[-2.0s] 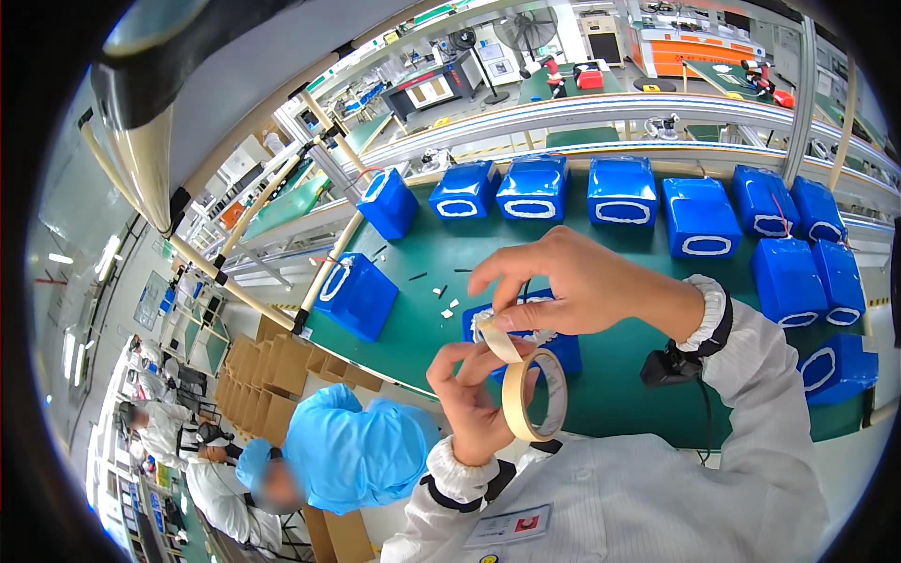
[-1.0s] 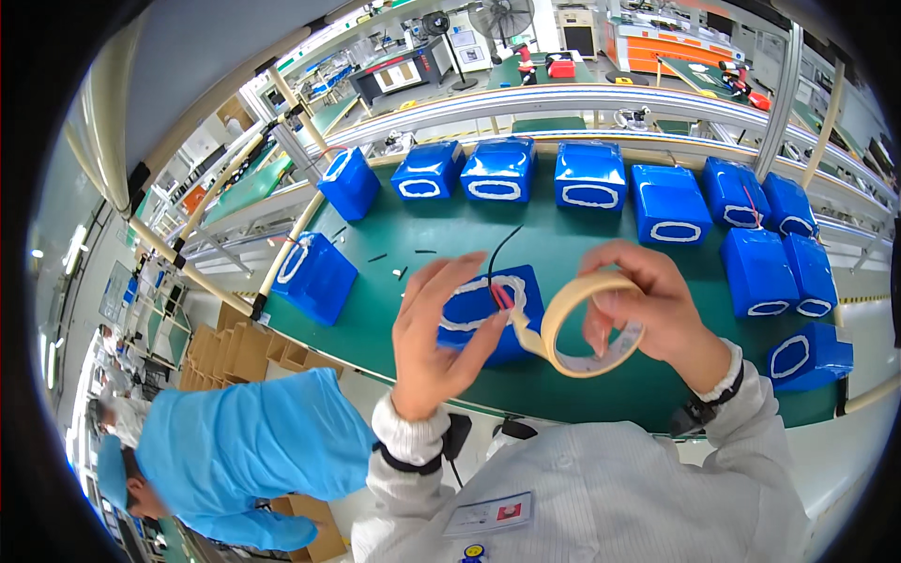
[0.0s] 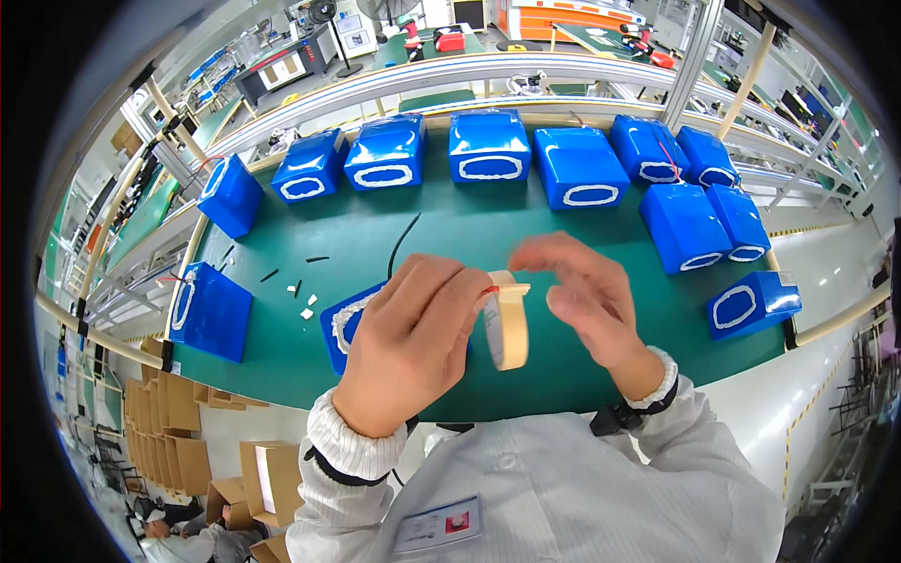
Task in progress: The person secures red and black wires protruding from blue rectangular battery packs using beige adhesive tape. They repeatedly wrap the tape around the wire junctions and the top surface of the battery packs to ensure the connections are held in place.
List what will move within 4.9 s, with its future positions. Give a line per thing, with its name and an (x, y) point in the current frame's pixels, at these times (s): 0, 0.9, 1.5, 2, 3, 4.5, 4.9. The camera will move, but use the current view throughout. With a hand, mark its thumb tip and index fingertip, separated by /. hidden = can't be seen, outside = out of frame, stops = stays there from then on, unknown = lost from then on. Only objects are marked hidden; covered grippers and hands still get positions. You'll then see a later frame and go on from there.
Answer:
roll of beige masking tape: (505, 321) (503, 326) (483, 315) (480, 313) (473, 326) (417, 329) (413, 322)
red battery wire: (491, 289) (487, 283) (463, 274) (475, 282) (452, 284) (378, 300) (410, 325)
left hand: (475, 293)/(480, 280) (481, 301)/(479, 279) (458, 277)/(455, 270) (455, 295)/(459, 277) (454, 290)/(436, 286) (375, 296)/(369, 285) (356, 295)/(351, 289)
right hand: (528, 310)/(520, 257) (524, 293)/(530, 271) (496, 284)/(495, 260) (504, 281)/(498, 266) (487, 289)/(494, 270) (438, 324)/(430, 247) (388, 336)/(428, 235)

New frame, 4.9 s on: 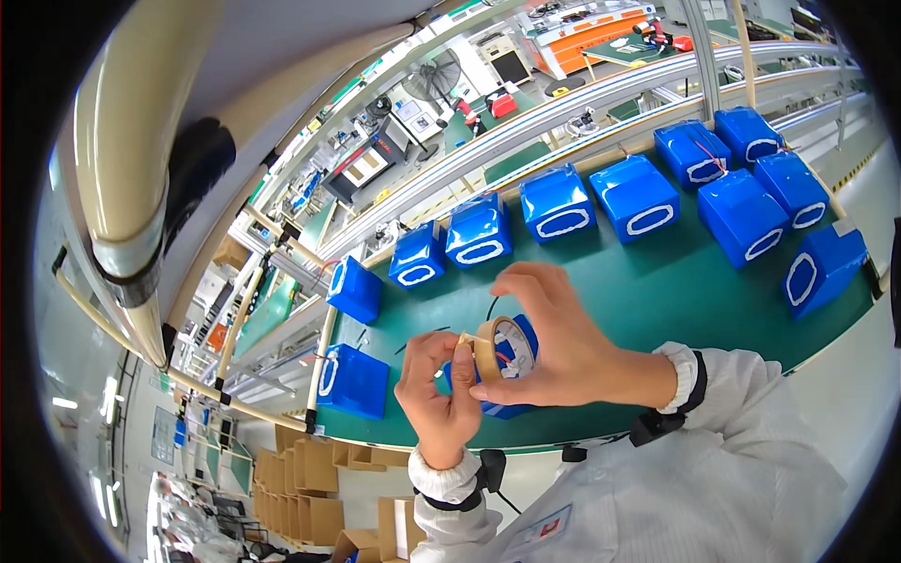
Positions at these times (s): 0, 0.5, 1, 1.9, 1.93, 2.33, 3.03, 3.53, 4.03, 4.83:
roll of beige masking tape: (504, 358) (534, 315) (543, 330) (549, 321) (549, 321) (551, 317) hidden hidden hidden (514, 340)
red battery wire: (500, 359) (500, 355) (488, 340) hidden hidden hidden hidden (512, 351) hidden hidden
left hand: (462, 345)/(459, 342) (503, 316)/(495, 298) (509, 323)/(509, 312) (523, 320)/(512, 302) (525, 317)/(512, 300) (526, 301)/(519, 286) (486, 322)/(487, 299) (476, 298)/(471, 297) (477, 289)/(477, 290) (489, 295)/(483, 294)
right hand: (486, 369)/(501, 297) (543, 343)/(529, 307) (549, 335)/(540, 313) (540, 312)/(534, 289) (544, 306)/(537, 283) (542, 283)/(533, 272) (503, 304)/(490, 296) (497, 302)/(489, 297) (497, 303)/(492, 290) (506, 311)/(501, 297)

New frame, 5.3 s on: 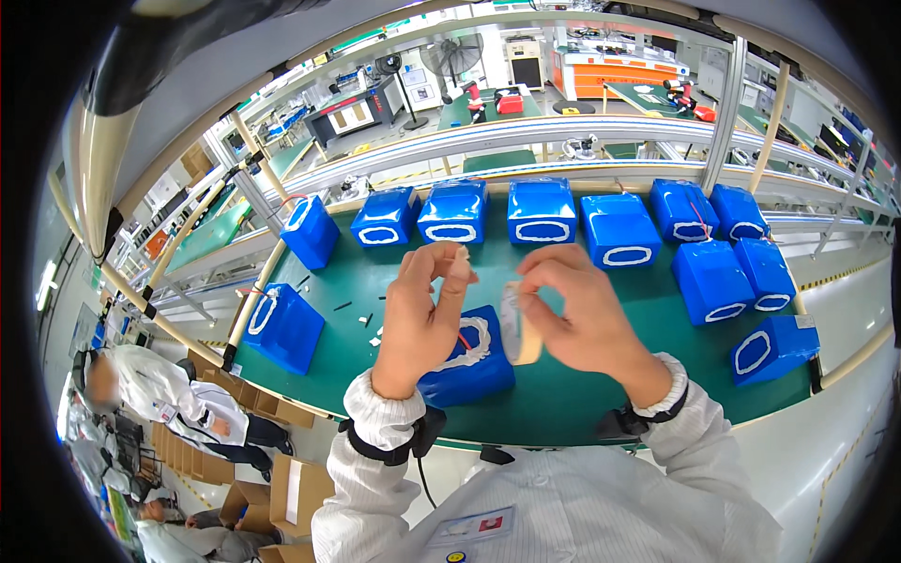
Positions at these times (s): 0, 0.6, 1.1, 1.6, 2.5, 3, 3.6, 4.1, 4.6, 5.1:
red battery wire: (463, 338) (459, 332) (459, 330) (462, 335) (460, 303) (452, 288) (452, 288) (452, 288) (433, 290) (416, 290)
black battery wire: hidden hidden (452, 302) (452, 302) (452, 302) (452, 302) (490, 314) (409, 296) (379, 288) (360, 303)
left hand: (457, 266)/(456, 257) (452, 296)/(444, 264) (447, 304)/(443, 277) (450, 312)/(436, 282) (406, 338)/(394, 310) (440, 410)/(387, 320) (428, 380)/(398, 358) (451, 292)/(457, 284) (436, 295)/(450, 294) (423, 309)/(434, 306)
right hand: (529, 300)/(533, 290) (549, 317)/(548, 291) (447, 296)/(450, 282) (456, 309)/(454, 298) (510, 296)/(501, 248) (512, 400)/(519, 356) (526, 310)/(509, 297) (465, 267)/(460, 273) (425, 242)/(428, 248) (462, 196)/(464, 205)

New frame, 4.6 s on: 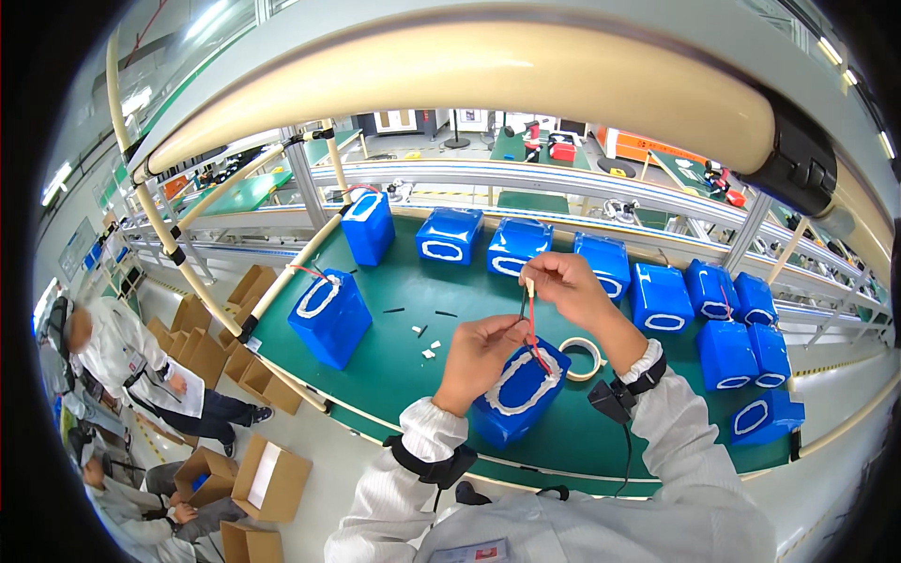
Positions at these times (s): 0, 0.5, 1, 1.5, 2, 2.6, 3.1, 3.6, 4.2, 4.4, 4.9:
roll of beige masking tape: (579, 359) (579, 359) (579, 359) (602, 352) (668, 384) (621, 400) (617, 393) (611, 399) (593, 398) (581, 388) (620, 376)
black battery wire: (522, 312) (501, 323) (554, 357) (568, 363) (589, 375) (595, 357) (576, 363) hidden hidden hidden hidden
left hand: (525, 325)/(531, 326) (508, 335)/(514, 334) (524, 373)/(527, 362) (518, 366)/(519, 352) (542, 381)/(543, 379) (564, 366)/(562, 342) (568, 368)/(568, 343) (569, 363)/(570, 343) (552, 366)/(554, 361) (545, 365)/(546, 362) (536, 356)/(535, 356)
right hand: (522, 274)/(517, 280) (554, 240)/(549, 248) (563, 323)/(563, 316) (604, 379)/(606, 376) (662, 408)/(653, 412) (607, 402)/(623, 403) (601, 394)/(613, 394) (599, 394)/(611, 396) (589, 407)/(612, 401) (586, 406)/(604, 393) (617, 427)/(640, 403)

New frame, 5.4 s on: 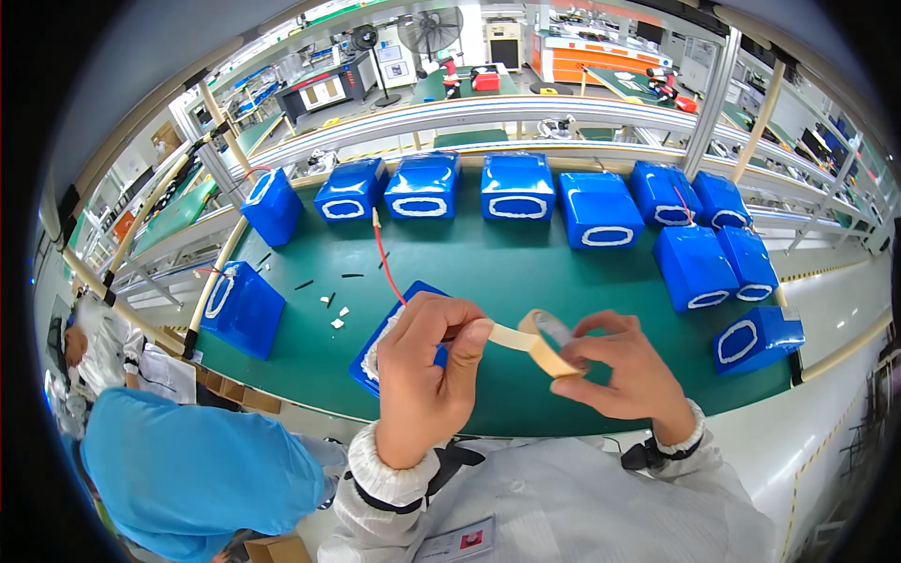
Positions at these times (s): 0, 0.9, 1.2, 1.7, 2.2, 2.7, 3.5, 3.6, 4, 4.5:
roll of beige masking tape: (552, 346) (501, 387) (499, 375) (471, 394) (481, 370) (475, 370) (462, 360) (461, 360) (450, 391) (466, 381)
black battery wire: hidden hidden (458, 340) (461, 332) (456, 327) (469, 317) (460, 312) (461, 312) (453, 318) (446, 321)
left hand: (484, 322)/(476, 326) (488, 334)/(481, 331) (462, 347)/(464, 327) (455, 344)/(449, 309) (448, 337)/(446, 294) (457, 331)/(452, 317) (445, 324)/(438, 311) (445, 324)/(438, 311) (442, 334)/(437, 318) (455, 335)/(433, 296)
right hand: (555, 394)/(568, 372) (491, 344)/(503, 329) (485, 344)/(492, 316) (500, 339)/(491, 325) (500, 333)/(498, 321) (490, 329)/(492, 320) (486, 328)/(485, 305) (486, 328)/(486, 306) (472, 334)/(482, 318) (455, 318)/(475, 305)

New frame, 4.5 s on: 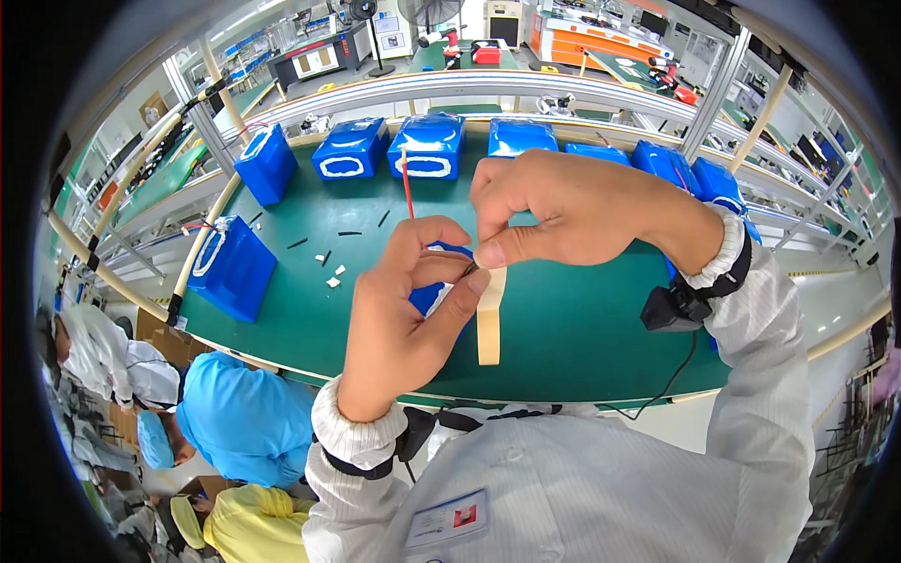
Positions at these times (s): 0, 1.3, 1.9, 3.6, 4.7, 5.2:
roll of beige masking tape: (489, 334) (509, 298) (512, 308) (509, 333) hidden (517, 268)
black battery wire: (469, 269) (441, 264) (444, 265) (482, 280) (467, 269) (479, 245)
left hand: (478, 284)/(456, 242) (433, 264)/(426, 259) (439, 267)/(431, 267) (465, 286)/(476, 265) (491, 247)/(520, 224) (479, 254)/(502, 239)
right hand: (482, 264)/(497, 255) (459, 284)/(451, 237) (468, 283)/(472, 259) (504, 290)/(511, 277) (517, 255)/(512, 250) (521, 234)/(527, 225)

